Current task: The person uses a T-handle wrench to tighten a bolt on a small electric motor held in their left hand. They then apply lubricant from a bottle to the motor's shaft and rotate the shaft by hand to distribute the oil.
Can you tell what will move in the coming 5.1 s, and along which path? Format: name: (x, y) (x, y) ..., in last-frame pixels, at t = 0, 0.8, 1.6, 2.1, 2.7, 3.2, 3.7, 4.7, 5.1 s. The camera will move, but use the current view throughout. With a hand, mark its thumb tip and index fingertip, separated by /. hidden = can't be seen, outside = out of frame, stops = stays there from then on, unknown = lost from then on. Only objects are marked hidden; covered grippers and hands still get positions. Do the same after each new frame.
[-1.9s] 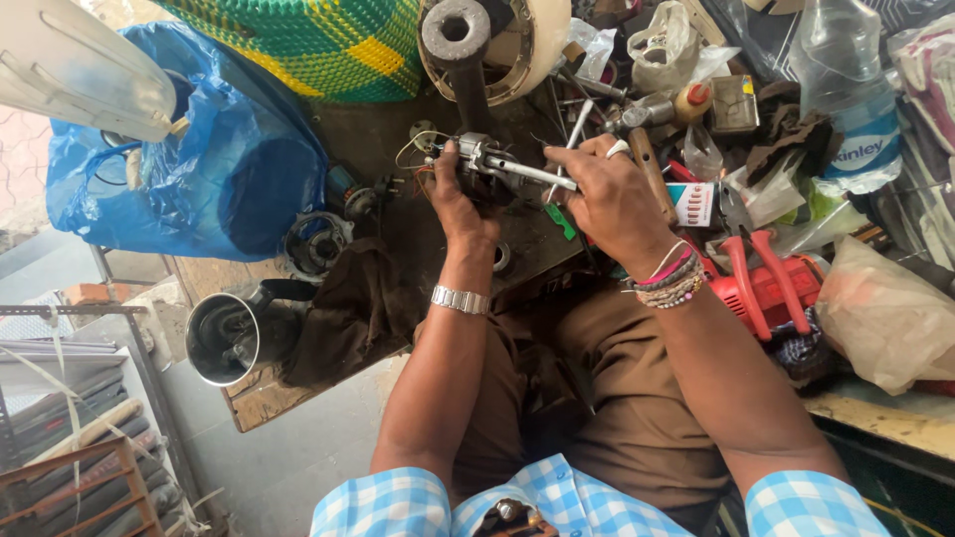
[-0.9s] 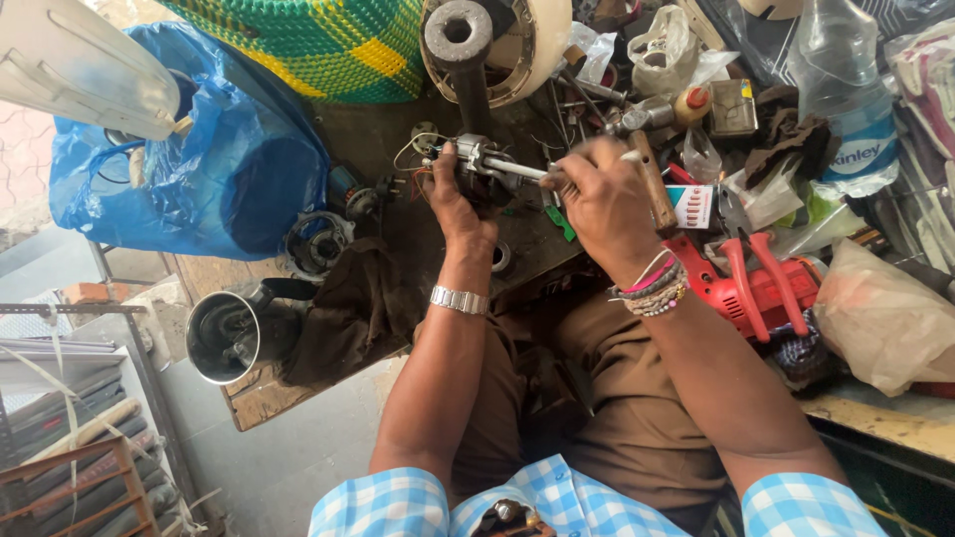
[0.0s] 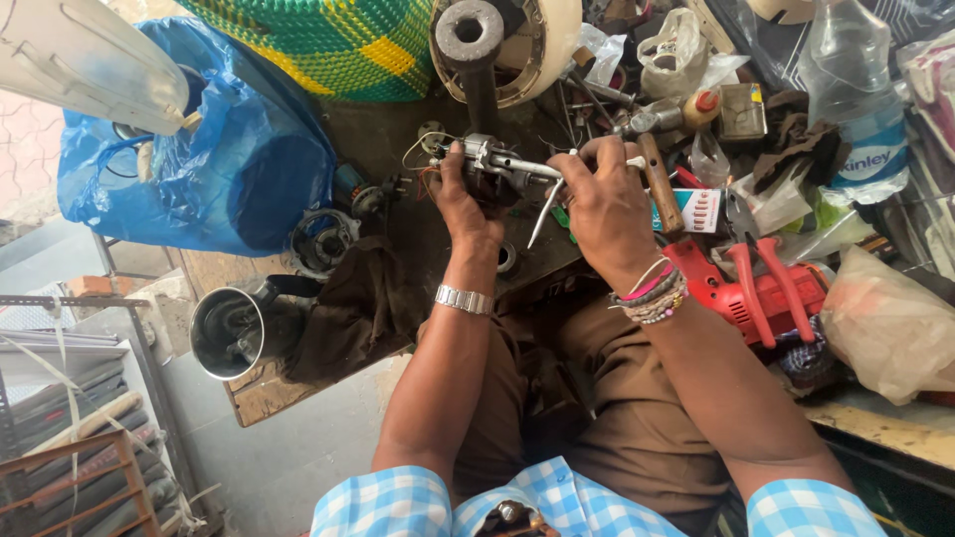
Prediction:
left hand: (454, 146)/(463, 146) (456, 148)/(460, 149) (452, 147)/(454, 149) (454, 149)/(457, 149) (456, 149)/(454, 149) (460, 148)/(450, 148) (433, 157)/(464, 144) (447, 150)/(460, 146) (455, 149)/(451, 147)
right hand: (559, 187)/(554, 161) (556, 222)/(572, 116) (567, 192)/(578, 124) (564, 181)/(565, 152) (573, 212)/(561, 138) (570, 159)/(577, 147) (570, 199)/(555, 145) (558, 213)/(556, 142) (566, 162)/(573, 165)

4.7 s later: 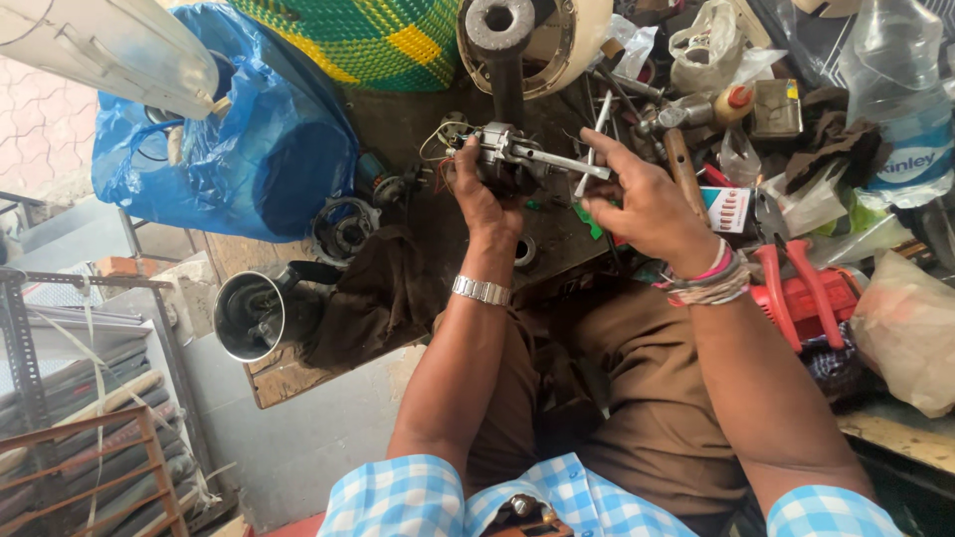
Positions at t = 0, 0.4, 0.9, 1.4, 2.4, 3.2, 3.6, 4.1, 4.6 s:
right hand: (580, 205)/(581, 133) (590, 154)/(597, 158) (582, 180)/(583, 125) (586, 170)/(600, 176) (583, 197)/(585, 159) (580, 200)/(577, 122) (572, 172)/(583, 184) (609, 132)/(590, 133) (581, 165)/(590, 169)

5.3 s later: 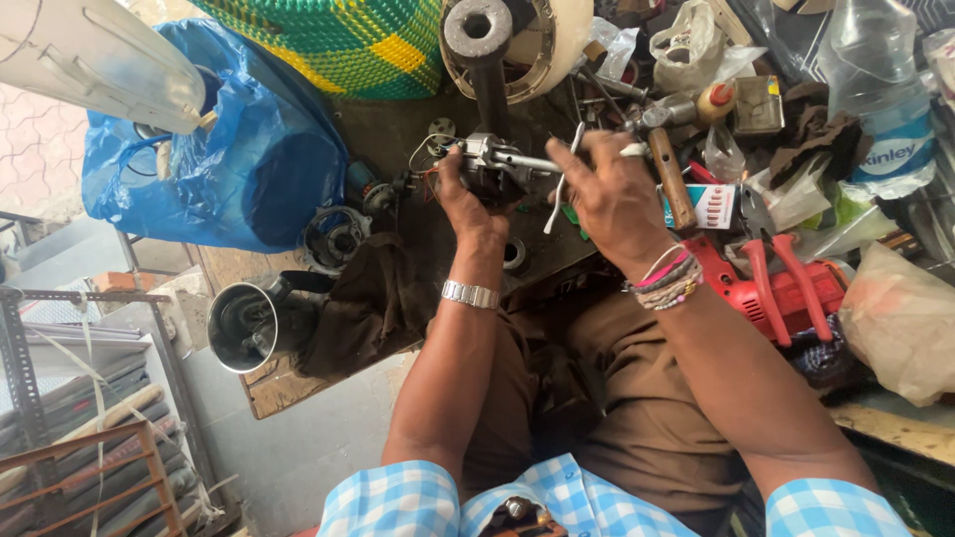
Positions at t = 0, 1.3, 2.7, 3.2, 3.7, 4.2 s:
left hand: (452, 148)/(474, 142) (460, 147)/(461, 145) (460, 147)/(466, 145) (459, 148)/(470, 144) (454, 147)/(466, 145) (456, 147)/(455, 146)
right hand: (565, 184)/(549, 144) (575, 156)/(569, 202) (563, 166)/(601, 108) (573, 206)/(566, 150) (579, 167)/(558, 139) (571, 168)/(573, 140)

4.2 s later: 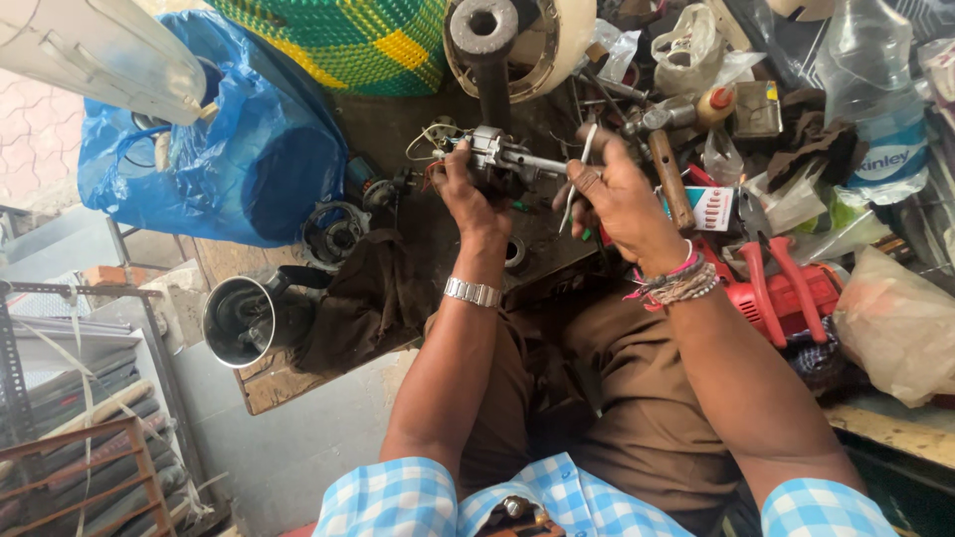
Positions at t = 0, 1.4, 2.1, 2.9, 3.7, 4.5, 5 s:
left hand: (459, 145)/(458, 144) (474, 135)/(456, 136) (461, 138)/(456, 137) (465, 137)/(461, 138) (468, 136)/(461, 137) (457, 135)/(487, 138) (459, 137)/(492, 138)
right hand: (575, 167)/(577, 139) (582, 153)/(574, 176) (569, 212)/(570, 139) (587, 178)/(548, 151) (588, 178)/(553, 147) (581, 176)/(553, 154) (571, 180)/(550, 159)

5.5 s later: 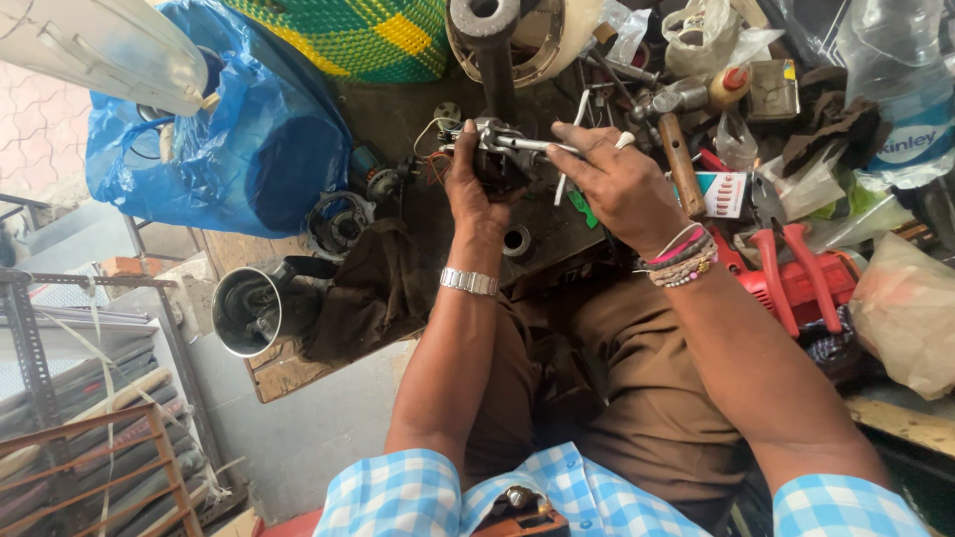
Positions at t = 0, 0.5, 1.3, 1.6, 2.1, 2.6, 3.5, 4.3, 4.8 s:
small electric motor: (491, 148) (487, 149) (479, 146) (480, 149) (480, 149) (474, 149) (476, 145) (469, 146) (474, 152)
metal T-handle wrench: (558, 146) (554, 148) (586, 138) (566, 152) (560, 159) (555, 164) stops
left hand: (466, 126)/(487, 127) (470, 133)/(473, 129) (429, 143)/(473, 128) (429, 147)/(474, 129) (434, 137)/(470, 126) (439, 133)/(460, 123) (452, 133)/(450, 125) (449, 133)/(443, 130) (433, 136)/(462, 130)
right hand: (580, 171)/(553, 148) (581, 158)/(564, 133) (590, 141)/(597, 128) (567, 156)/(572, 142) (579, 168)/(561, 147) (569, 143)/(572, 153) (565, 167)/(578, 177) (567, 159)/(577, 122) (565, 201)/(556, 137)

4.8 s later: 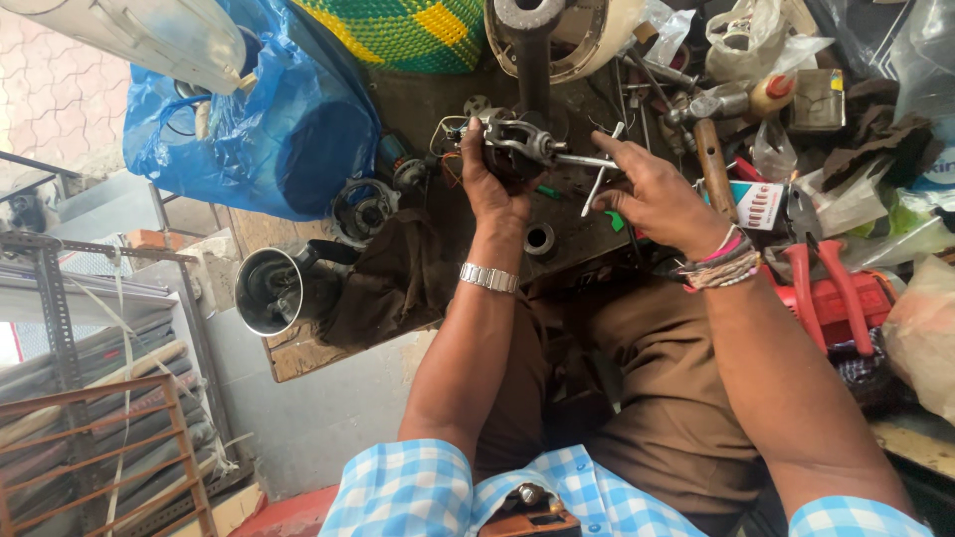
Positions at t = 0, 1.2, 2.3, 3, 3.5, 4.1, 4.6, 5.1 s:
left hand: (468, 124)/(497, 119) (476, 122)/(499, 121) (471, 125)/(497, 124) (486, 122)/(486, 121) stops
right hand: (598, 199)/(594, 132) (608, 189)/(599, 132) (618, 171)/(585, 130) (601, 178)/(623, 106) (615, 172)/(607, 145) (611, 196)/(615, 110) (613, 163)/(619, 165) (611, 195)/(612, 119)

